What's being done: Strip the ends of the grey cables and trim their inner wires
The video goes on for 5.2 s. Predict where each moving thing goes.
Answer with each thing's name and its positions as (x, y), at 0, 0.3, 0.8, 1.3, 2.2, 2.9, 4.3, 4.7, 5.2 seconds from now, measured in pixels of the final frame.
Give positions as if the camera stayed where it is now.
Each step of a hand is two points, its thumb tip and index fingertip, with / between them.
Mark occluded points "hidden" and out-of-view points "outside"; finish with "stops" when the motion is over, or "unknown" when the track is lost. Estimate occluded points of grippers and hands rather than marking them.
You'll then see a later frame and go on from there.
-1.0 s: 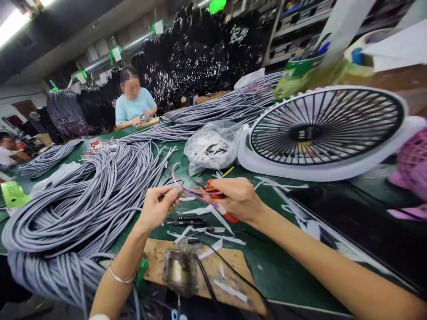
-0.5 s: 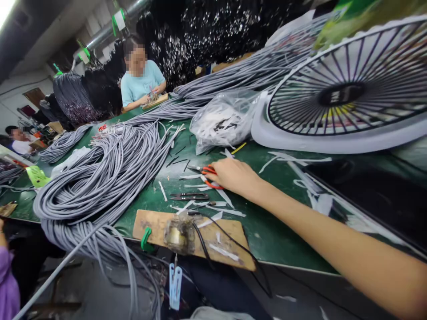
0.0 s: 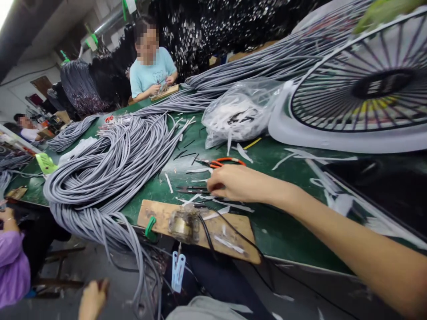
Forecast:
grey cable: hidden hidden (100, 193) (183, 135) (216, 153) (200, 154) (201, 156) (203, 158) (194, 157)
thin black pick tool: hidden hidden hidden (240, 157) (265, 145) hidden hidden hidden hidden
left hand: (108, 269)/(109, 269) (141, 186)/(141, 187) (103, 160)/(102, 171) (182, 164)/(188, 152) (209, 160)/(217, 152) (197, 158)/(205, 149) (201, 160)/(202, 160) (201, 162)/(205, 159) (195, 160)/(196, 161)
right hand: (213, 191)/(210, 196) (213, 195)/(207, 197) (206, 168)/(207, 172) (207, 156)/(195, 155) (221, 137)/(222, 148) (209, 155)/(210, 170) (211, 156)/(212, 172) (210, 157)/(213, 175) (208, 160)/(205, 170)

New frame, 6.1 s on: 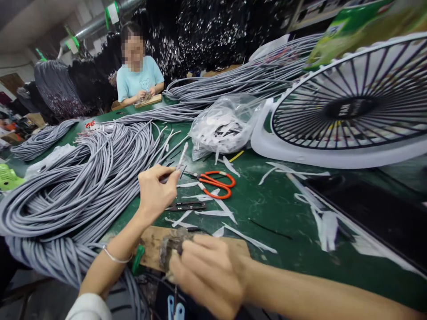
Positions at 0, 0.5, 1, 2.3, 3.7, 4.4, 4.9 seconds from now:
grey cable: (177, 172) (190, 178) (188, 174) (177, 173) (187, 179) (189, 181) (190, 181)
left hand: (182, 177)/(185, 179) (189, 182)/(193, 183) (186, 179)/(189, 179) (176, 169)/(181, 182) (191, 183)/(184, 187) (184, 183)/(187, 189) (186, 184)/(191, 186)
right hand: (192, 239)/(190, 249) (201, 181)/(203, 199) (196, 218)/(193, 230) (194, 186)/(195, 204) (198, 171)/(203, 181) (200, 184)/(199, 197) (200, 182)/(199, 196)

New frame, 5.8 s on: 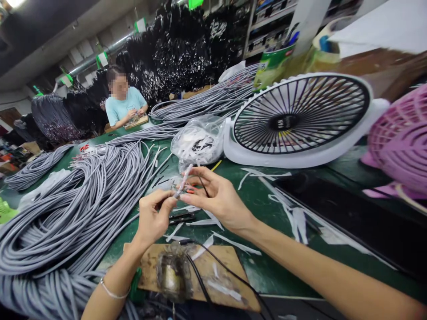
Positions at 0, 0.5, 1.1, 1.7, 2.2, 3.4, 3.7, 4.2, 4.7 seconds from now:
grey cable: (177, 193) (178, 200) (178, 194) (169, 192) (173, 196) (175, 195) (158, 186) (168, 196) (165, 202)
thin black pick tool: (204, 187) (202, 187) (200, 191) hidden hidden hidden hidden (193, 193) hidden
left hand: (175, 196)/(178, 204) (181, 200)/(179, 210) (182, 195)/(179, 201) (172, 194)/(165, 185) (176, 198)/(175, 190) (178, 199)/(179, 194) (163, 186)/(164, 183) (170, 189)/(170, 192) (168, 190)/(176, 198)
right hand: (181, 196)/(184, 177) (181, 196)/(180, 180) (183, 191)/(187, 183) (184, 184)/(191, 198) (180, 191)/(188, 205) (182, 196)/(190, 211) (195, 185)/(200, 192) (175, 193)/(181, 196) (175, 193)/(181, 196)

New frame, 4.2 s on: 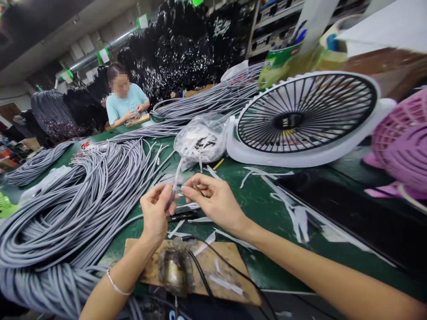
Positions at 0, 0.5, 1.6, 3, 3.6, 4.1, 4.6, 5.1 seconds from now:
grey cable: (173, 192) (169, 198) (174, 195) (180, 198) (176, 195) (178, 196) (172, 187) (173, 194)
left hand: (175, 185)/(174, 188) (173, 185)/(180, 194) (176, 198)/(175, 200) (176, 200)/(178, 204) (171, 198)/(175, 202) (173, 199)/(177, 201) (171, 195)/(175, 188) (178, 198)/(175, 197)
right hand: (179, 189)/(186, 192) (180, 189)/(185, 192) (199, 177)/(197, 175) (188, 193)/(189, 200) (190, 193)/(191, 198) (189, 195)/(190, 201) (180, 233)/(183, 240) (178, 196)/(183, 184)

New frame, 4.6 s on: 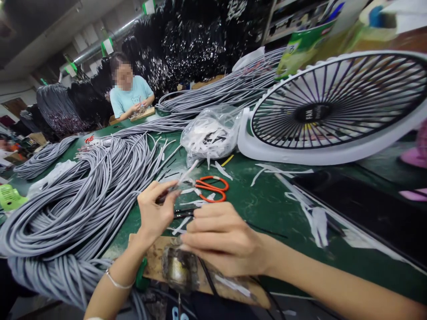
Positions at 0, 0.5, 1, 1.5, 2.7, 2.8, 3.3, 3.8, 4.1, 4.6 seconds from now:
grey cable: (177, 184) (178, 192) (174, 197) (187, 193) (176, 196) (175, 196) (180, 196) (178, 191) (180, 197) (177, 202)
left hand: (176, 192)/(181, 185) (183, 196)/(181, 195) (171, 184)/(171, 195) (188, 200)/(179, 186) (171, 196)/(174, 190) (171, 196)/(174, 191) (174, 199)/(174, 191) (180, 194)/(180, 193) (179, 191)/(178, 199) (158, 179)/(162, 191)
right hand: (186, 233)/(188, 240) (184, 193)/(189, 181) (185, 193)/(189, 194) (219, 165)/(222, 169) (192, 193)/(198, 203) (192, 193)/(197, 202) (187, 201)/(191, 210) (186, 223)/(201, 229) (178, 199)/(183, 194) (183, 197)/(188, 203)

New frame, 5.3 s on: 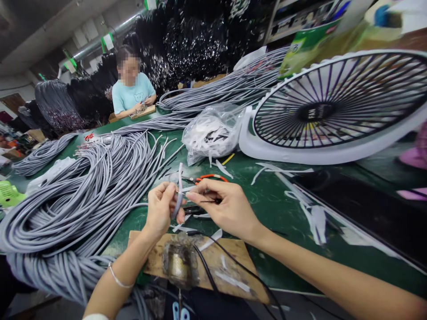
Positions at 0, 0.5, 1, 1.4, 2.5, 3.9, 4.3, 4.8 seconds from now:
grey cable: (179, 198) (176, 195) (172, 193) (171, 192) (189, 192) (180, 194) (179, 185) (176, 190)
thin black pick tool: (209, 201) (212, 196) (211, 193) (212, 193) (218, 188) (212, 213) (211, 211) hidden
left hand: (179, 183)/(176, 194) (163, 176)/(168, 179) (174, 182)/(173, 190) (159, 175)/(157, 185) (195, 196)/(196, 197) (163, 184)/(156, 189) (178, 193)/(180, 178) (177, 194)/(182, 191)
right hand: (186, 194)/(191, 202) (190, 190)/(195, 198) (192, 187)/(196, 193) (191, 188)/(197, 195) (206, 178)/(206, 185) (196, 190)/(187, 194) (194, 194)/(187, 199) (195, 187)/(195, 193)

